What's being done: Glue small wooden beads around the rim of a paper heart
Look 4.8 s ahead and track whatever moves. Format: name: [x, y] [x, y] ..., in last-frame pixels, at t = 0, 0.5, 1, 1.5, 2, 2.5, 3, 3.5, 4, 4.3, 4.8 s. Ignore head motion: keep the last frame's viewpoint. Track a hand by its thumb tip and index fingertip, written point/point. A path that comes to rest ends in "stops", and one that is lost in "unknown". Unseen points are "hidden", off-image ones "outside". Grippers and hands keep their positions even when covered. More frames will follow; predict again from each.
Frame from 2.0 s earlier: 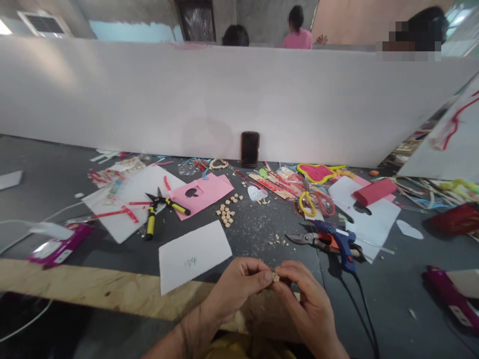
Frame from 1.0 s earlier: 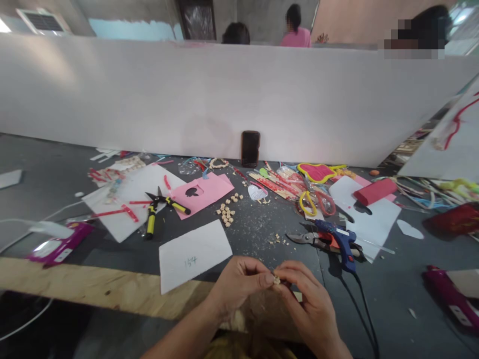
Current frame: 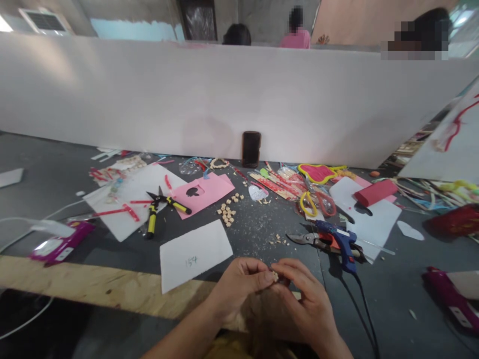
small wooden bead cluster: [275, 276] [274, 275] [272, 278] [273, 281] [273, 276] [265, 260] [271, 278] [272, 279] [274, 278] [273, 280] [271, 276]
left hand: [276, 275]/[273, 284] [272, 272]/[271, 284] [273, 276]/[272, 282] [276, 278]/[275, 284] [272, 276]/[272, 281] [265, 261]/[264, 261] [272, 275]/[265, 287] [273, 277]/[267, 288] [273, 276]/[270, 286] [272, 276]/[271, 286] [270, 273]/[271, 284]
right hand: [277, 281]/[273, 268] [279, 278]/[271, 272] [276, 280]/[268, 271] [278, 283]/[268, 275] [278, 282]/[268, 269] [272, 282]/[263, 276] [281, 281]/[274, 263] [274, 279]/[268, 274] [275, 281]/[268, 273] [276, 281]/[265, 271] [276, 279]/[270, 271]

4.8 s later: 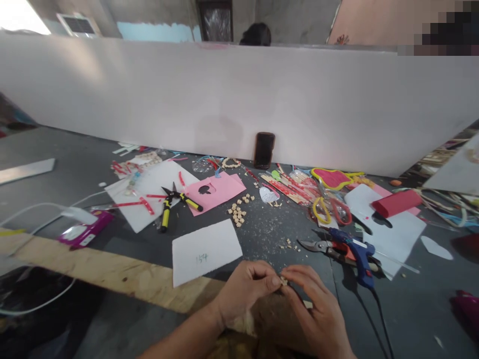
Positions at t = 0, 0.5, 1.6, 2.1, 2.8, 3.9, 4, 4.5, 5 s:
small wooden bead cluster: [284, 282] [282, 271] [280, 260] [285, 264] [282, 263] [273, 259] [277, 259] [262, 220] [247, 206]
small wooden bead cluster: hidden hidden [260, 236] [275, 260] [267, 265] [250, 257] [246, 252] [226, 215] hidden
left hand: [283, 279]/[283, 290] [229, 211]/[233, 208] [262, 236]/[261, 232] [280, 266]/[279, 258] [272, 273]/[267, 265] [253, 258]/[254, 255] [249, 254]/[250, 251] [226, 215]/[230, 215] [230, 209]/[233, 208]
right hand: [288, 286]/[283, 277] [285, 274]/[281, 268] [282, 265]/[278, 258] [285, 268]/[279, 258] [282, 267]/[279, 257] [273, 262]/[270, 257] [276, 260]/[271, 257] [263, 221]/[261, 218] [249, 205]/[245, 204]

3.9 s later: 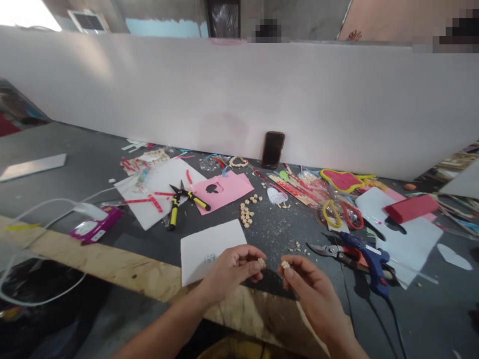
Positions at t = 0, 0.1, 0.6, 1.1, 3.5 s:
small wooden bead cluster: [285, 264] [289, 265] [272, 223] [254, 207] hidden
small wooden bead cluster: [260, 261] [256, 256] [235, 216] hidden hidden
left hand: [265, 262]/[265, 259] [260, 258]/[260, 254] [235, 216]/[238, 216] [238, 210]/[240, 209] [242, 203]/[244, 200]
right hand: [285, 268]/[281, 261] [289, 266]/[283, 262] [273, 224]/[271, 221] [257, 207]/[253, 205] [321, 307]/[308, 296]

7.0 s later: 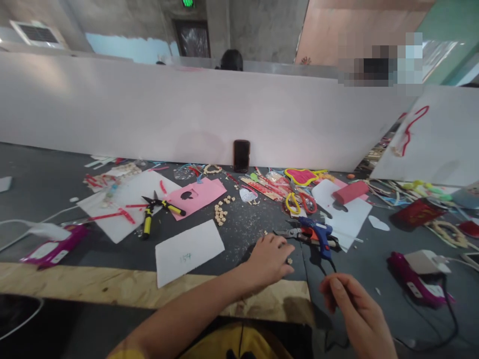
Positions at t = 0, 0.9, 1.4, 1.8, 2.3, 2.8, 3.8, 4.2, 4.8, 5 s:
small wooden bead: hidden hidden hidden [252, 224] [252, 224] [252, 224] [228, 235] hidden hidden hidden
left hand: [291, 269]/[293, 252] [235, 212]/[236, 213] [247, 222]/[254, 217] [263, 257]/[269, 257] [246, 219]/[246, 224] [246, 225]/[249, 217] [227, 236]/[231, 234] [214, 232]/[218, 231] [219, 238]/[224, 237] [220, 240]/[225, 239]
right hand: [331, 279]/[324, 289] [306, 268]/[304, 268] [293, 265]/[291, 266] [284, 267]/[280, 268] [313, 273]/[311, 272] [305, 267]/[304, 267] [264, 238]/[261, 239] [251, 232]/[248, 232] [252, 222]/[252, 226] [258, 215]/[256, 220]

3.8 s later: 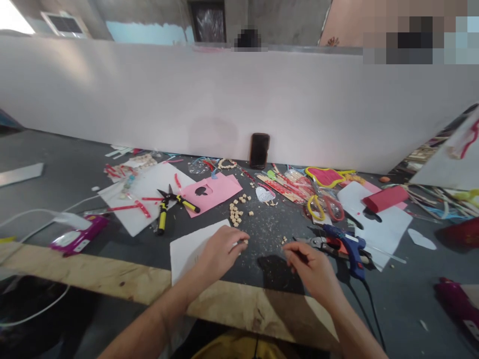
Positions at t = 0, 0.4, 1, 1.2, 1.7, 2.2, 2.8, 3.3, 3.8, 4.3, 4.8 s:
small wooden bead: hidden hidden hidden hidden hidden hidden [272, 222] [265, 229] hidden hidden hidden
left hand: [244, 242]/[249, 239] [231, 237]/[234, 234] [236, 244]/[241, 242] [237, 246]/[242, 244] [244, 230]/[248, 231] [264, 210]/[267, 208] [271, 225]/[273, 221] [263, 231]/[264, 227] [246, 222]/[255, 213] [265, 237]/[264, 237] [253, 228]/[252, 230]
right hand: [287, 249]/[282, 249] [270, 239]/[266, 238] [270, 227]/[270, 230] [277, 220]/[275, 225] [297, 249]/[293, 246] [290, 250]/[284, 249] [278, 228]/[272, 228] [271, 234]/[273, 243] [289, 237]/[290, 248] [285, 257]/[282, 252] [278, 247]/[274, 252]

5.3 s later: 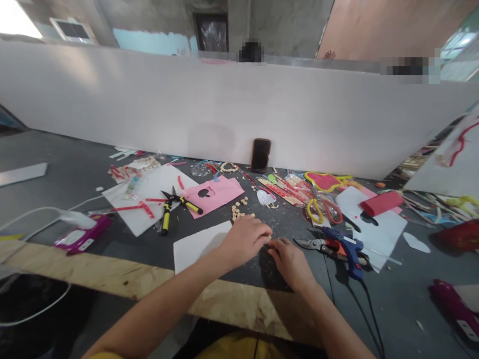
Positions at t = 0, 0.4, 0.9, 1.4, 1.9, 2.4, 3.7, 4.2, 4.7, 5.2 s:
left hand: [269, 236]/[269, 238] [265, 236]/[266, 239] [260, 237]/[262, 239] [258, 231]/[257, 234] [269, 248]/[278, 237] [289, 248]/[294, 252] [302, 293]/[296, 279] [306, 301]/[309, 264] [277, 261]/[282, 264] [284, 245]/[285, 243]
right hand: [273, 249]/[268, 247] [264, 248]/[261, 246] [265, 240]/[261, 241] [295, 244]/[294, 255] [321, 250]/[321, 264] [315, 247]/[299, 244] [285, 269]/[283, 297] [317, 263]/[315, 290] unknown

